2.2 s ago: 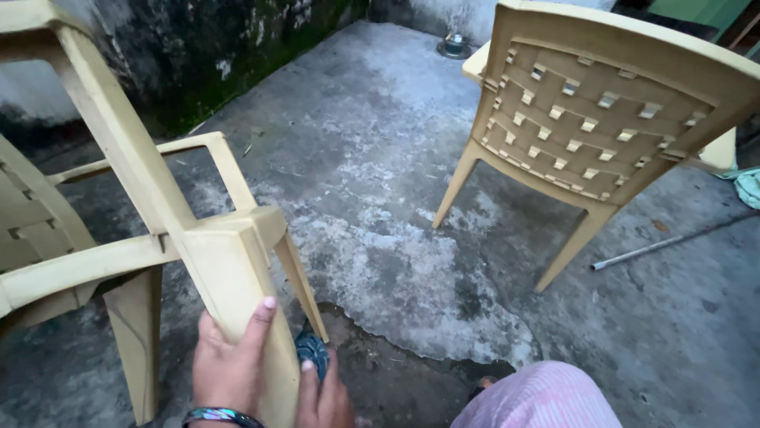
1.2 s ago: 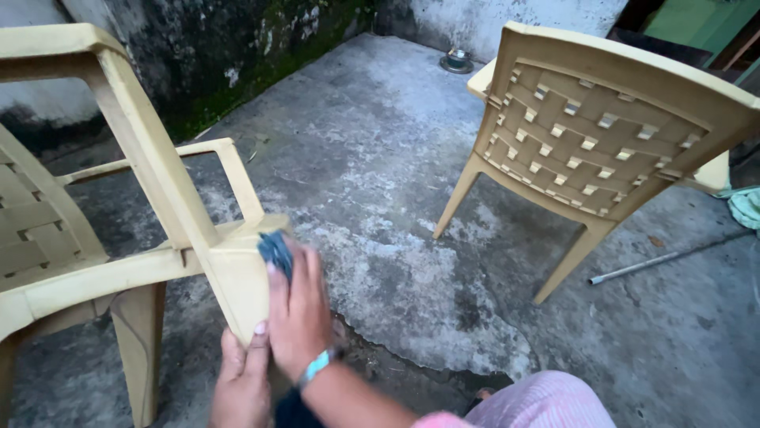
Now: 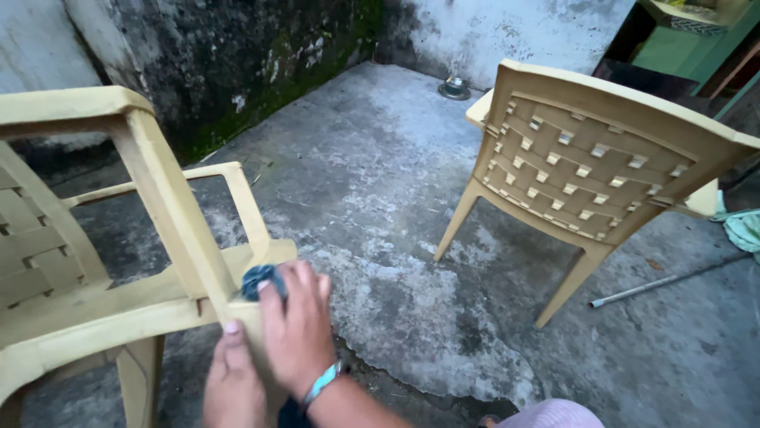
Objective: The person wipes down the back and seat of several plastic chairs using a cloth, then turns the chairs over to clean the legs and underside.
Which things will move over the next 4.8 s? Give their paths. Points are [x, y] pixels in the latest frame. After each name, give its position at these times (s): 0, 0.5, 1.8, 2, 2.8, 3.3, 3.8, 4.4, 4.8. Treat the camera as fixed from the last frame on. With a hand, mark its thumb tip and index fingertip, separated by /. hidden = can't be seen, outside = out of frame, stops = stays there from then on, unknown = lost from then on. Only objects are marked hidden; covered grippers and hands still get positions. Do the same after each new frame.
beige plastic armchair: [113, 303] [110, 304] [83, 294] [93, 293] [155, 225] [203, 195] [189, 196] [206, 194] [207, 191]
blue striped cloth with floral patch: [261, 283] [272, 285] [248, 281] [228, 262] [265, 276] [262, 270] [234, 250] [179, 213] [167, 201]
left hand: [231, 325]/[252, 322] [233, 327]/[256, 322] [201, 199]/[124, 221] [199, 208]/[160, 235] [259, 226]/[228, 195] [273, 221]/[272, 180] [249, 202]/[249, 188] [178, 160]/[154, 148] [152, 136]/[134, 139]
right hand: [263, 295]/[266, 284] [273, 294]/[278, 281] [246, 282]/[249, 278] [213, 301]/[227, 247] [279, 287]/[282, 253] [262, 280]/[285, 241] [200, 308]/[269, 223] [135, 265]/[177, 212] [195, 226]/[181, 189]

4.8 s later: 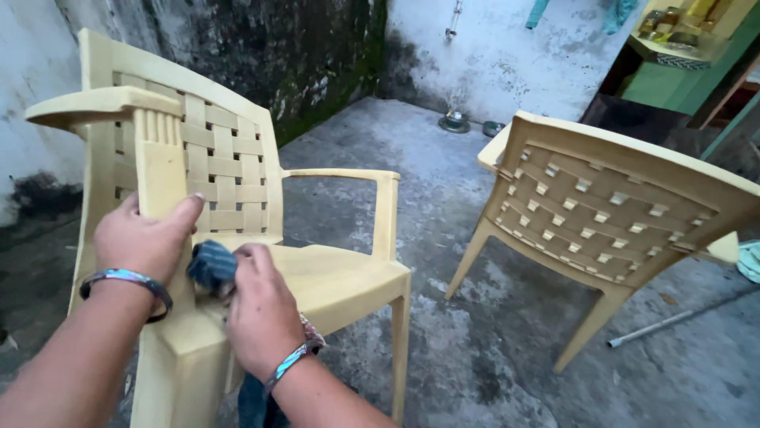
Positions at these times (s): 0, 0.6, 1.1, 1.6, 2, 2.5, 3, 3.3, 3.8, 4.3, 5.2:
beige plastic armchair: [243, 250] [255, 254] [254, 258] [266, 246] [253, 245] [210, 252] [186, 263] [170, 270] [172, 285] [187, 293] [238, 290]
blue striped cloth with floral patch: [214, 267] [210, 297] [168, 310] [246, 311] [247, 304] [208, 316] [258, 319] [288, 325] [309, 292] [312, 296] [330, 340]
left hand: [196, 201]/[177, 202] [206, 189]/[174, 173] [152, 240]/[107, 188] [179, 232]/[181, 180] [232, 291]/[214, 262] [154, 347]/[159, 282] [220, 345]/[229, 294] [225, 357]/[224, 293] [233, 373]/[237, 300] [259, 379]/[261, 300] [306, 347]/[316, 283]
right hand: [239, 291]/[227, 254] [213, 368]/[196, 271] [166, 379]/[148, 269] [244, 371]/[242, 273] [248, 365]/[240, 269] [215, 378]/[202, 283] [268, 374]/[253, 298] [292, 353]/[281, 289] [300, 315]/[312, 270] [310, 318]/[320, 273] [351, 298]/[350, 300]

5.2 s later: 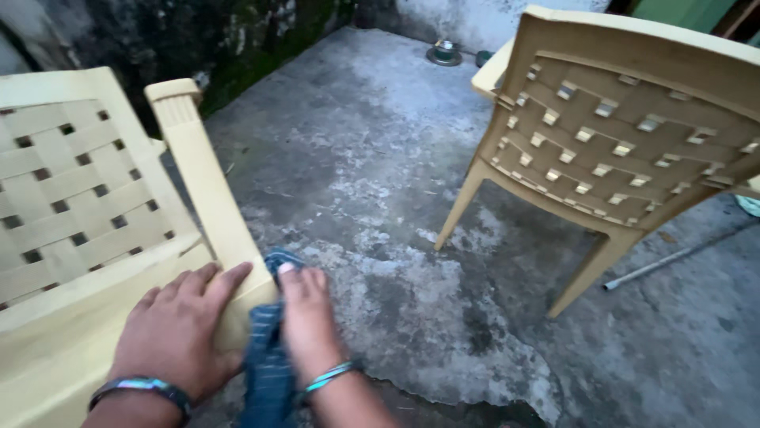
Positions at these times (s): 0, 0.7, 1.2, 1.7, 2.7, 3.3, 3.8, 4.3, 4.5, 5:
beige plastic armchair: [119, 279] [128, 274] [114, 277] [149, 282] [165, 300] [155, 296] [151, 313] [165, 298] [168, 291] [165, 296]
blue striped cloth with floral patch: [268, 333] [254, 291] [316, 376] [288, 310] [288, 376] [311, 395] outside [287, 388] [321, 422] [335, 427]
left hand: [233, 346]/[244, 262] [238, 349]/[227, 266] [254, 360]/[252, 260] [256, 391]/[255, 345] [260, 343]/[239, 326] [253, 342]/[242, 325] [260, 372]/[249, 358] [269, 382]/[270, 367] [292, 387]/[283, 373] [284, 378]/[270, 376]
right hand: [293, 278]/[297, 277] [260, 354]/[259, 270] [299, 413]/[338, 352] [275, 363]/[301, 299] [293, 290]/[276, 305] [302, 322]/[283, 327] [319, 368]/[298, 382] [305, 342]/[304, 330] [346, 396]/[339, 372] outside/[343, 403]

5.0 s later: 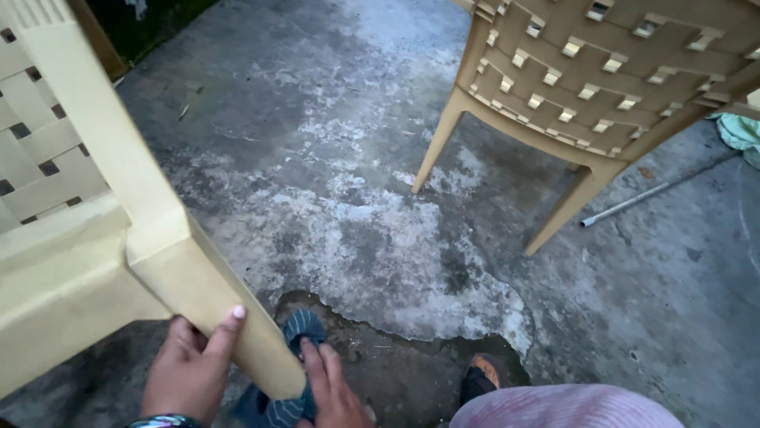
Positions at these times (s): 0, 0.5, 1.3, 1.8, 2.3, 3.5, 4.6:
beige plastic armchair: [77, 232] [78, 230] [71, 239] [73, 239] [61, 249] [80, 237] [87, 237]
blue striped cloth with floral patch: [297, 363] [263, 255] [283, 378] [314, 384] [290, 367] [323, 427] [279, 367]
left hand: [235, 317]/[223, 316] [243, 306]/[215, 302] [248, 342]/[225, 322] [271, 357]/[199, 324] [264, 356]/[205, 331] [241, 340]/[202, 316] [263, 354]/[227, 327]
right hand: [293, 417]/[305, 340] [244, 306]/[264, 267] [304, 334]/[283, 332] [289, 309]/[274, 328] [265, 281]/[259, 296] [302, 363]/[275, 383] [282, 299]/[265, 308]

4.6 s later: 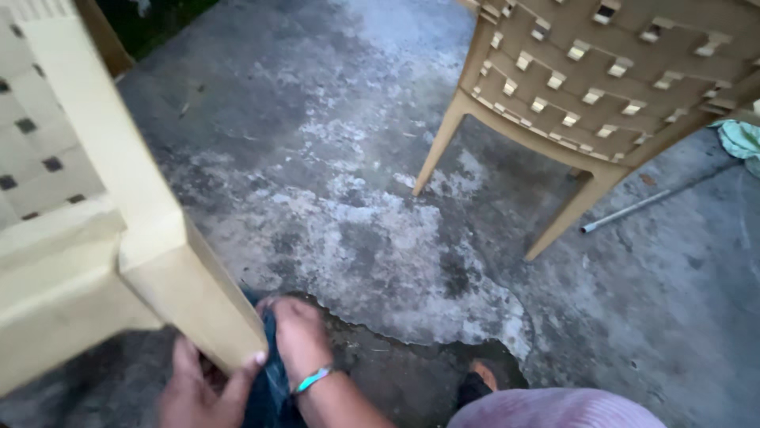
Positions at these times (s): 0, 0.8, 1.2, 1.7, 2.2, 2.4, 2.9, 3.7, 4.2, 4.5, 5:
beige plastic armchair: [71, 232] outside outside outside outside outside [28, 264] [37, 243] [9, 252] outside outside
blue striped cloth with floral patch: [271, 369] [243, 363] [249, 363] [251, 343] [249, 358] [240, 356] [244, 372] [274, 379] [244, 373] [204, 376] [234, 408]
left hand: [255, 355]/[218, 327] [219, 364]/[207, 311] [237, 377]/[209, 321] [235, 388]/[208, 373] [195, 390]/[188, 395] [155, 351]/[164, 342] [138, 380]/[196, 348] [245, 379]/[235, 372] [222, 364]/[234, 365] [202, 362]/[200, 351] [229, 383]/[219, 346]
right hand: [275, 299]/[258, 307] [250, 347]/[251, 333] [214, 376]/[249, 271] [206, 373]/[213, 311] [205, 381]/[213, 319] [201, 384]/[208, 328] [200, 405]/[214, 309] [239, 426]/[245, 332] [215, 400]/[271, 316] [196, 382]/[240, 313] [228, 422]/[257, 341]

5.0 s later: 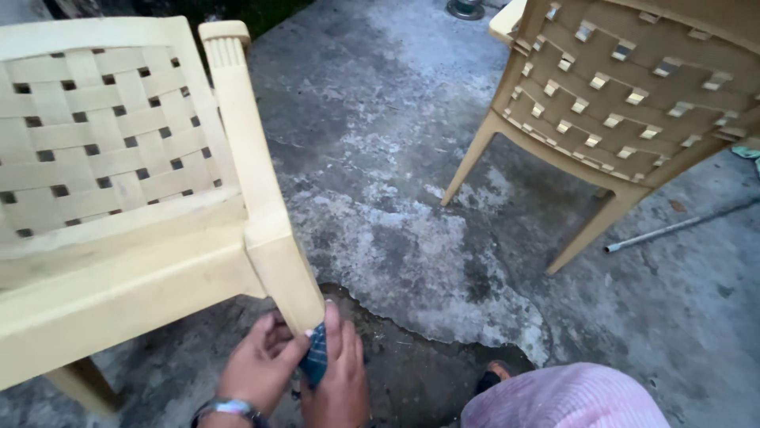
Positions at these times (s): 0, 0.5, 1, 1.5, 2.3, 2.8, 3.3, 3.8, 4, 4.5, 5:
beige plastic armchair: [131, 226] [131, 231] [144, 224] [127, 230] [104, 242] [76, 246] [10, 256] [36, 260] [53, 257] [36, 259] [17, 260]
blue striped cloth with floral patch: [313, 354] [315, 376] [250, 271] [238, 305] [50, 371] outside [79, 321] [160, 263] [6, 306] [141, 266] [114, 281]
left hand: [301, 344]/[292, 316] [311, 344]/[297, 314] [301, 353]/[296, 319] [277, 345]/[270, 333] [126, 342]/[139, 319] [136, 348]/[136, 330] [113, 345]/[115, 346] [41, 326]/[56, 310] [39, 317]/[50, 335] [42, 324]/[63, 311] [44, 329]/[44, 296]
right hand: [305, 368]/[334, 305] [314, 405]/[341, 308] [277, 304]/[269, 231] [267, 314]/[240, 269] [94, 371]/[78, 339] [20, 154]/outside [94, 309]/[108, 289] [163, 248]/[183, 230] [6, 330]/[35, 291] [157, 274]/[144, 238] [121, 288]/[106, 259]

